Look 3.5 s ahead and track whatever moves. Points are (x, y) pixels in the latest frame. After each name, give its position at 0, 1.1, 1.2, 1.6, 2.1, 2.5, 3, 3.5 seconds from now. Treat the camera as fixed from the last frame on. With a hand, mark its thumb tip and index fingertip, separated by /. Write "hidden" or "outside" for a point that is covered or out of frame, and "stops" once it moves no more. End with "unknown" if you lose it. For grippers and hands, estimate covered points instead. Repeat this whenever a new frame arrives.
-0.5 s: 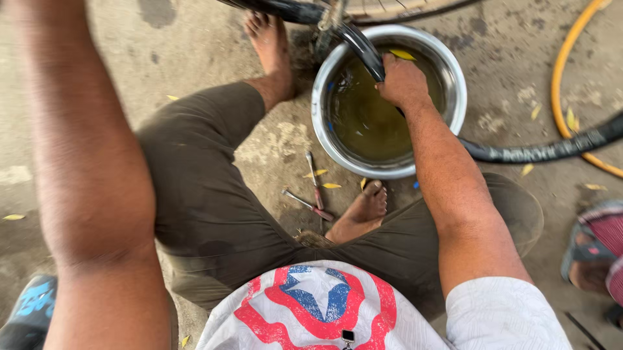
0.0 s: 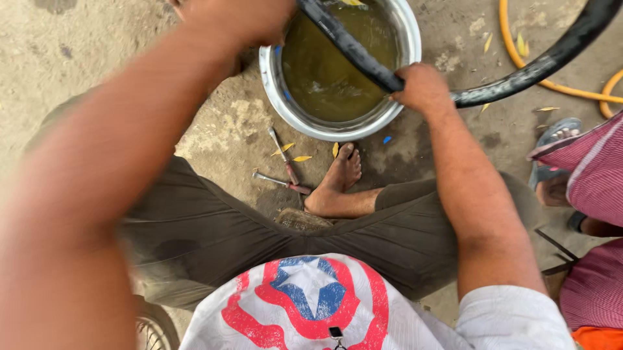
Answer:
black bicycle inner tube: (458, 98) (416, 110) (418, 111) (421, 110) (420, 108) (427, 105) (440, 110) (463, 60)
left hand: (262, 30)/(264, 27) (311, 70)/(328, 45) (310, 68)/(329, 41) (312, 69)/(331, 43) (314, 74)/(337, 51) (314, 76)/(339, 55) (235, 26)/outside unknown
right hand: (392, 98)/(396, 79) (366, 98)/(374, 89) (364, 99)/(374, 88) (364, 100)/(377, 88) (361, 100)/(374, 88) (365, 103)/(379, 91) (366, 93)/(378, 73) (405, 35)/(418, 8)

